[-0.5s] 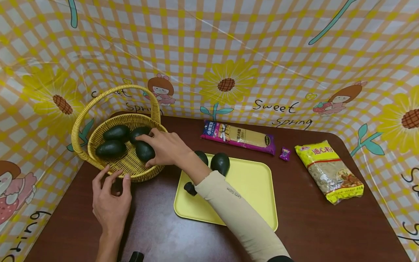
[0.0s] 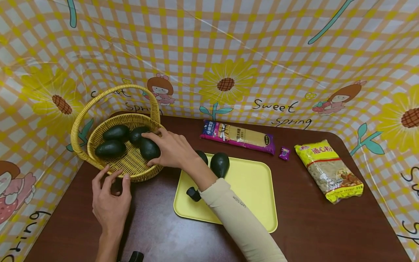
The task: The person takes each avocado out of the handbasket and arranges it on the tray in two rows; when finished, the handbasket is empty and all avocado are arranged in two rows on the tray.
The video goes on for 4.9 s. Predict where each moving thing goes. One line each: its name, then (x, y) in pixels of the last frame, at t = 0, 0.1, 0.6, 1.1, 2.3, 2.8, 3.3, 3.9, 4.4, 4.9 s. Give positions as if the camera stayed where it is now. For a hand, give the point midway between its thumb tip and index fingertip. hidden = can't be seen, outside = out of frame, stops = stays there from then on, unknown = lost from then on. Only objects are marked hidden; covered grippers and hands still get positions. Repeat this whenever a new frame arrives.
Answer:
dark green avocado: (150, 149) (150, 149) (154, 149) (158, 151) (174, 152) (185, 153) (196, 153) (210, 153) (219, 153) (226, 154)
right hand: (157, 149) (158, 149) (161, 149) (164, 151) (180, 153) (191, 154) (202, 153) (216, 152) (226, 153) (233, 154)

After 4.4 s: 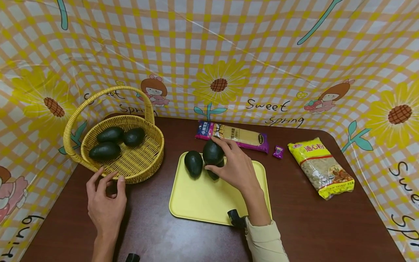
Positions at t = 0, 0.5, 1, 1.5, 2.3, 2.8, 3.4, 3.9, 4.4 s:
dark green avocado: (213, 153) (220, 153) (226, 156) (235, 158) (234, 165) stops
right hand: (220, 152) (227, 153) (233, 155) (242, 157) (240, 163) (240, 166) (240, 166) (238, 165) (232, 160)

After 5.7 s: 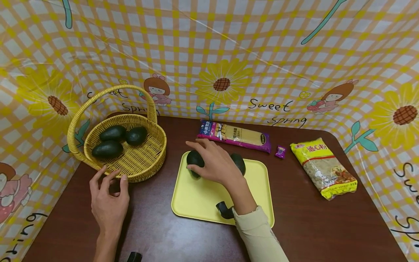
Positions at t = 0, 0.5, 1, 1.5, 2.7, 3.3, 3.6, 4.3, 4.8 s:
right hand: (199, 154) (184, 153) (174, 150) (160, 149) (154, 140) (149, 135) (148, 133) (144, 133) (147, 139)

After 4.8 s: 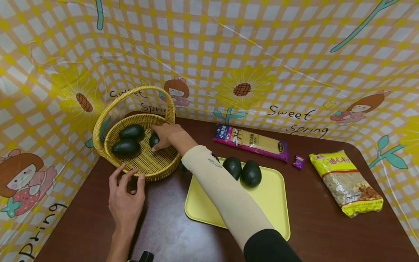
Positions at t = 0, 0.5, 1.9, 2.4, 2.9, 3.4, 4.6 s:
dark green avocado: (156, 140) (158, 142) (160, 144) (162, 145) (165, 147) (167, 149) (172, 152)
right hand: (164, 140) (166, 142) (168, 146) (169, 147) (171, 149) (173, 151) (177, 154)

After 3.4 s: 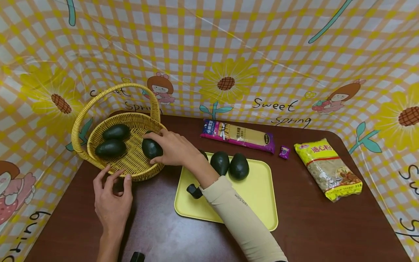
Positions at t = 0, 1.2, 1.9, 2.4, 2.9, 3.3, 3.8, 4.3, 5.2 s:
dark green avocado: (153, 148) (157, 150) (162, 154) (167, 158) (172, 162) (175, 166) (179, 173) (181, 178) (186, 185)
right hand: (159, 150) (163, 152) (167, 156) (173, 159) (178, 163) (181, 167) (186, 175) (188, 181) (193, 187)

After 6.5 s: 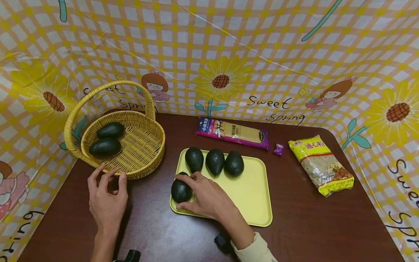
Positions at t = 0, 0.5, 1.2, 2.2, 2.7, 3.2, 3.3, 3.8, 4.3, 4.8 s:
right hand: (188, 191) (188, 189) (189, 186) (179, 169) (169, 159) (159, 155) (157, 155) (146, 156) (140, 156) (135, 156)

